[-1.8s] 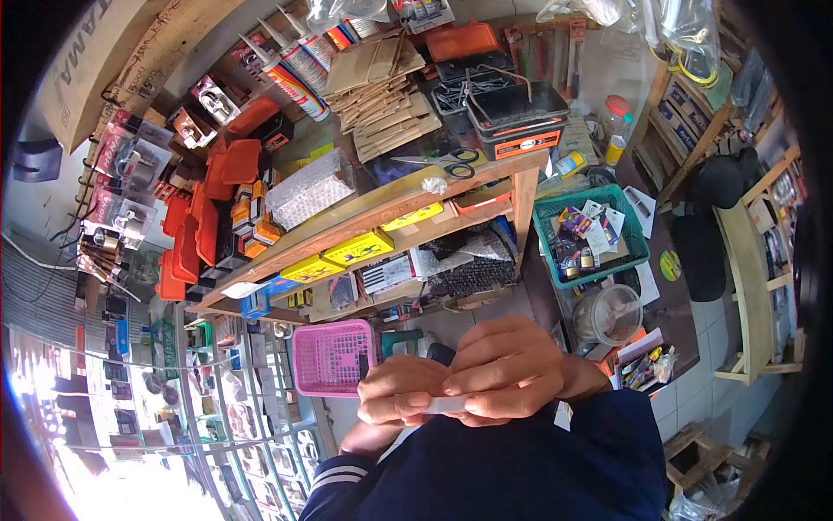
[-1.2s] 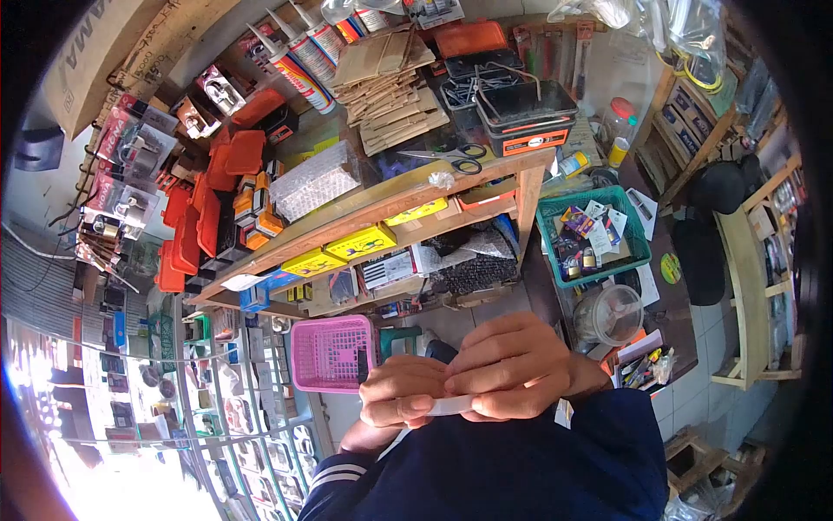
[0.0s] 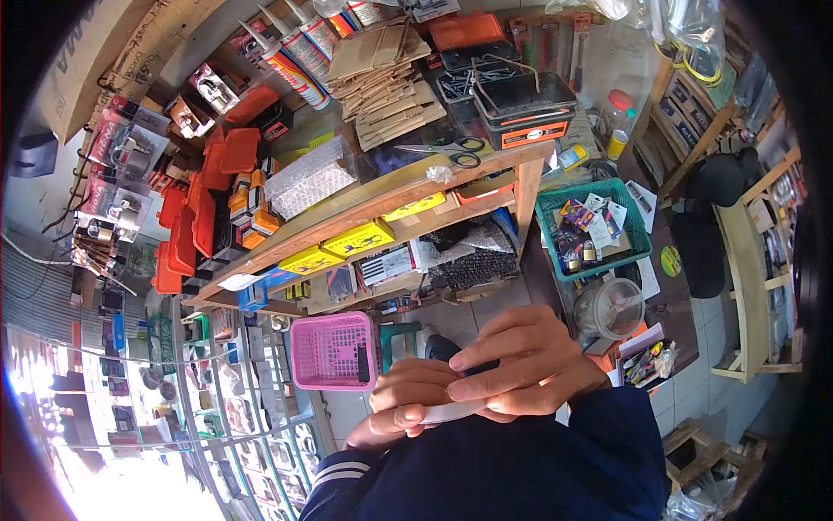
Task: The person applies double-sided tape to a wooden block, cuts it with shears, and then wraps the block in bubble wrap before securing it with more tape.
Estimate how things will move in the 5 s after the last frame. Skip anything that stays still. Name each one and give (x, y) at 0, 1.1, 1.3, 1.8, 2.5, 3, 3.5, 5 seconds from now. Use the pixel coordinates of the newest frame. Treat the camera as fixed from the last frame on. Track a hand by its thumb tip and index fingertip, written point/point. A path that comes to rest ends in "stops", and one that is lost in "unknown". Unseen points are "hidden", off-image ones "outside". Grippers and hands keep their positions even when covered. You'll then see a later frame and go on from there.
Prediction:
white double-sided tape roll: (449, 412) (451, 377) (450, 358) (436, 377) (450, 365) (455, 370) (450, 381) (455, 376)
left hand: (414, 426)/(445, 400) (403, 382)/(422, 366) (421, 370)/(434, 350) (438, 384)/(417, 364) (474, 378)/(443, 360) (475, 388)/(446, 364) (465, 396)/(442, 371) (462, 404)/(446, 362)
right hand: (468, 401)/(488, 398) (473, 388)/(496, 372) (477, 377)/(496, 365) (469, 375)/(462, 368) (476, 372)/(483, 360) (489, 371)/(482, 365) (475, 386)/(480, 377) (481, 376)/(479, 375)

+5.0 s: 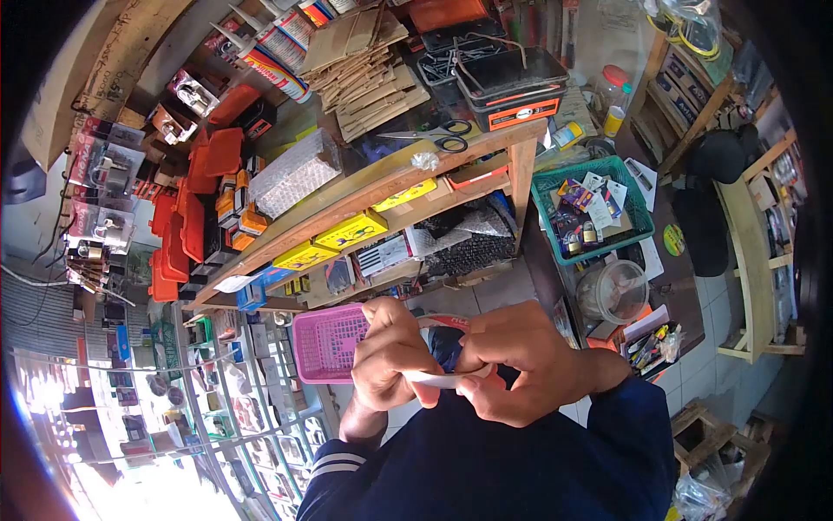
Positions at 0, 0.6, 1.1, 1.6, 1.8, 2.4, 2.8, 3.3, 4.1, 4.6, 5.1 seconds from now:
white double-sided tape roll: (442, 380) (447, 395) (450, 391) (435, 400) (431, 399) (430, 406) (428, 394) (425, 403) (425, 407) (418, 411) (413, 409)
left hand: (449, 411)/(433, 365) (397, 414)/(423, 372) (421, 426)/(438, 371) (365, 400)/(407, 374) (346, 385)/(398, 371) (347, 385)/(396, 374) (424, 408)/(409, 375) (377, 389)/(391, 370) (379, 390)/(390, 377) (353, 378)/(381, 373) (366, 389)/(384, 376)
right hand: (470, 380)/(468, 379) (494, 394)/(478, 381) (471, 398)/(487, 389) (475, 403)/(472, 395) (477, 400)/(466, 395) (462, 412)/(463, 404) (457, 404)/(461, 398) (463, 405)/(434, 399) (453, 414)/(430, 398) (453, 421)/(438, 414) (434, 422)/(457, 410)

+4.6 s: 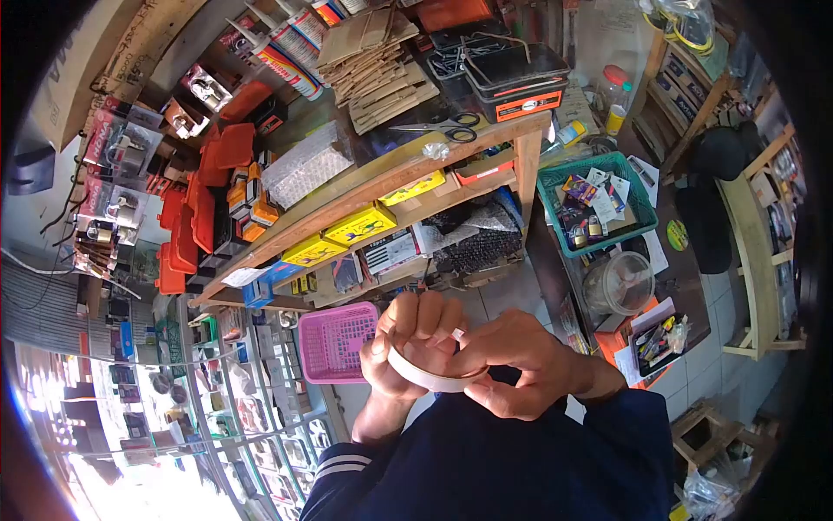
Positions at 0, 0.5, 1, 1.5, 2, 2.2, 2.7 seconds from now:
white double-sided tape roll: (436, 382) (432, 379) (422, 362) (441, 348) (451, 355) (454, 353) (446, 355)
left hand: (371, 346)/(397, 347) (384, 356)/(400, 348) (367, 321)/(394, 330) (440, 339)/(415, 335) (435, 341)/(419, 341) (444, 340)/(422, 339) (402, 328)/(408, 336)
right hand: (472, 391)/(457, 383) (453, 393)/(476, 380) (460, 374)/(446, 368) (460, 360)/(456, 348) (471, 365)/(465, 354) (473, 361)/(469, 350) (481, 358)/(463, 347)

